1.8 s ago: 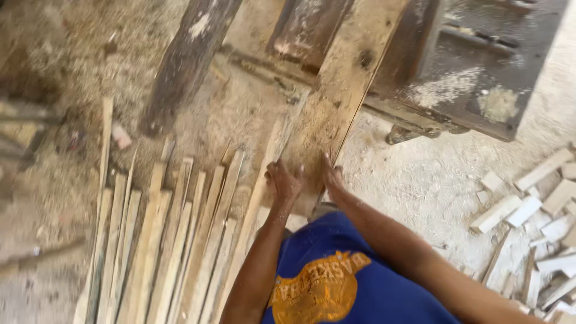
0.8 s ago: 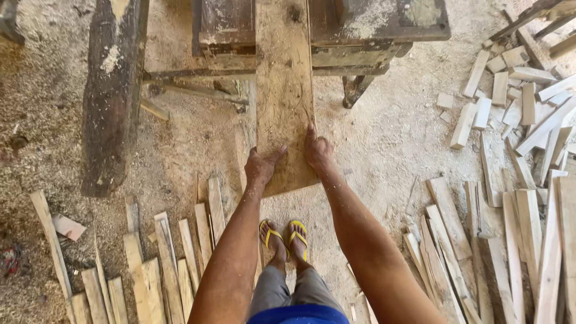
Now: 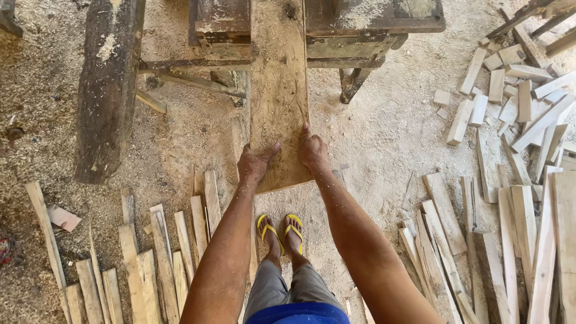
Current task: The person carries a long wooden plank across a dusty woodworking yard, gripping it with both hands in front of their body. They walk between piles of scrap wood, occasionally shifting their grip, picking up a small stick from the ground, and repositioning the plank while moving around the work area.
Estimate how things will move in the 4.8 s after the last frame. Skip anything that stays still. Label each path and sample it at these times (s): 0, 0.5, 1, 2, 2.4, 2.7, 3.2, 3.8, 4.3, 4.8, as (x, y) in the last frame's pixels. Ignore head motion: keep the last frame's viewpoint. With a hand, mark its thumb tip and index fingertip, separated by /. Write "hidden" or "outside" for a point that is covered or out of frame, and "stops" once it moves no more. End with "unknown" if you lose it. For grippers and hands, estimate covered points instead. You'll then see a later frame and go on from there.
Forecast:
wide wooden plank: (279, 95) (280, 106) (279, 111) (279, 122) (279, 127) (278, 130) (279, 138) (279, 148) (277, 164) (276, 184)
left hand: (279, 147)/(250, 144) (280, 155)/(247, 153) (279, 165)/(245, 159) (279, 181)/(247, 173) (278, 189)/(250, 180) (278, 192)/(246, 183) (277, 203)/(253, 193) (277, 220)/(246, 209) (276, 238)/(244, 223) (275, 255)/(242, 237)
right hand: (305, 125)/(306, 149) (306, 133)/(311, 148) (306, 142)/(313, 155) (305, 157)/(312, 169) (307, 163)/(312, 174) (306, 167)/(310, 178) (306, 175)/(310, 186) (307, 193)/(310, 202) (305, 209)/(310, 215) (306, 230)/(306, 236)

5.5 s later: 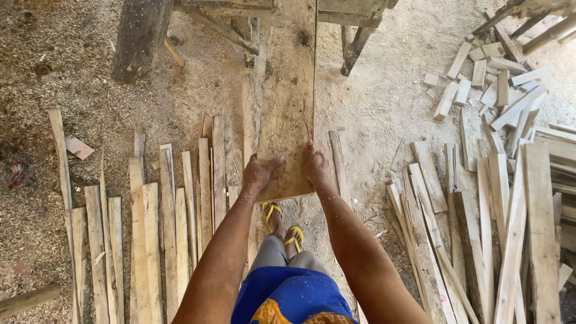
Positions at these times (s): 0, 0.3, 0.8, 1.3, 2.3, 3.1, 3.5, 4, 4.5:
wide wooden plank: (289, 99) (288, 102) (287, 114) (285, 129) (285, 151) (283, 169) (284, 178) (281, 191) (281, 206)
left hand: (284, 160)/(252, 155) (283, 168)/(251, 162) (282, 183)/(250, 174) (280, 198)/(247, 188) (281, 227)/(247, 211) (279, 258)/(243, 238) (278, 271)/(244, 249) (275, 284)/(243, 261) (276, 297)/(241, 273)
right hand: (309, 141)/(313, 159) (308, 148)/(312, 164) (308, 160)/(313, 175) (307, 177)/(309, 190) (306, 201)/(306, 218) (304, 229)/(306, 239) (305, 244)/(307, 251) (303, 255)/(303, 265) (301, 269)/(304, 274)

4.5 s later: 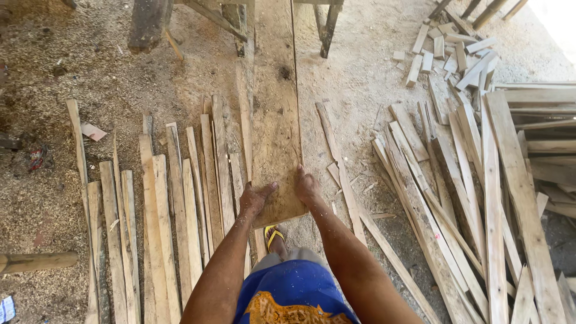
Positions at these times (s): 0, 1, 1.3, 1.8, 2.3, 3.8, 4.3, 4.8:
wide wooden plank: (275, 112) (275, 123) (275, 131) (274, 144) (275, 146) (274, 148) (270, 97) (267, 25)
long thin wood strip: hidden hidden hidden hidden hidden (328, 147) (329, 118) (321, 64)
left hand: (278, 185)/(247, 182) (278, 205)/(247, 198) (277, 213)/(246, 205) (274, 223)/(263, 228) (272, 229)/(244, 220) (267, 210)/(248, 222) (256, 142)/(253, 163) (254, 51)/(242, 69)
right hand: (297, 164)/(301, 181) (293, 183)/(298, 204) (294, 192)/(298, 205) (290, 207)/(297, 193) (295, 205)/(299, 219) (333, 214)/(340, 203) (329, 161)/(349, 152) (325, 120)/(341, 116)

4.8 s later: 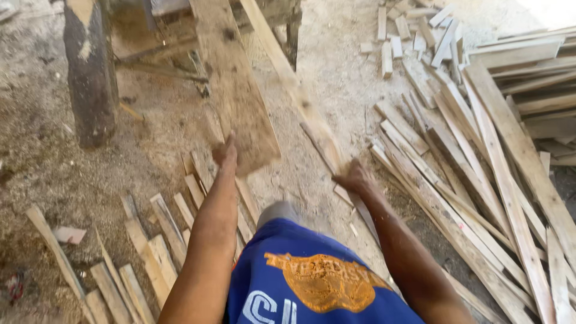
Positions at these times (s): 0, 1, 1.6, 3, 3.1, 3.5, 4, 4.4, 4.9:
wide wooden plank: (234, 86) (244, 115) stops
long thin wood strip: (311, 117) (354, 224) (366, 189) (509, 236) (510, 235) (505, 229) (393, 210) (293, 275) outside
left hand: (232, 125)/(222, 143) (357, 216)/(345, 209) (341, 180)/(346, 183) (470, 194)/(471, 196) (476, 196)/(476, 196) (448, 195)/(450, 198) (343, 239)/(346, 240) outside/(283, 322) outside
right hand: (334, 178)/(350, 168) (374, 266)/(374, 246) (387, 228)/(388, 230) (547, 285)/(545, 289) (564, 287)/(557, 289) (571, 259)/(565, 259) (430, 186)/(426, 187) (302, 218)/(300, 219) (235, 276)/(212, 272)

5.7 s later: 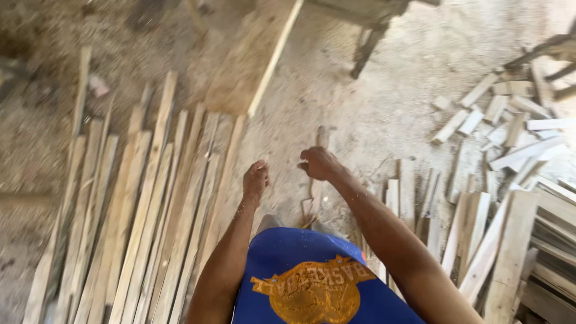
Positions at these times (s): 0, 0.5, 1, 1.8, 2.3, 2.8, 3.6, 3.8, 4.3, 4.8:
wide wooden plank: (255, 52) (255, 52) (255, 52) (255, 52) (255, 52) (255, 52) outside outside outside outside
left hand: (268, 165)/(266, 161) (370, 121)/(365, 122) (429, 48)/(421, 49) outside outside outside outside outside outside outside
right hand: (300, 165)/(303, 157) (388, 131)/(389, 131) (453, 71)/(450, 75) outside outside outside outside outside outside outside

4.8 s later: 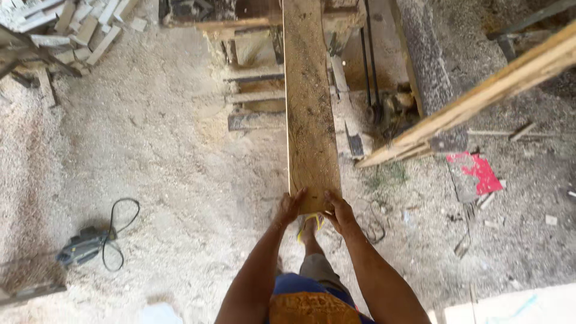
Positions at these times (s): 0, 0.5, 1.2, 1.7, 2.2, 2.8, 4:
wide wooden plank: (310, 106) (304, 155) (322, 260) outside outside outside outside
left hand: (302, 197)/(309, 183) (297, 269)/(294, 256) outside outside outside outside outside
right hand: (328, 192)/(324, 193) (328, 270)/(321, 266) outside outside outside outside outside

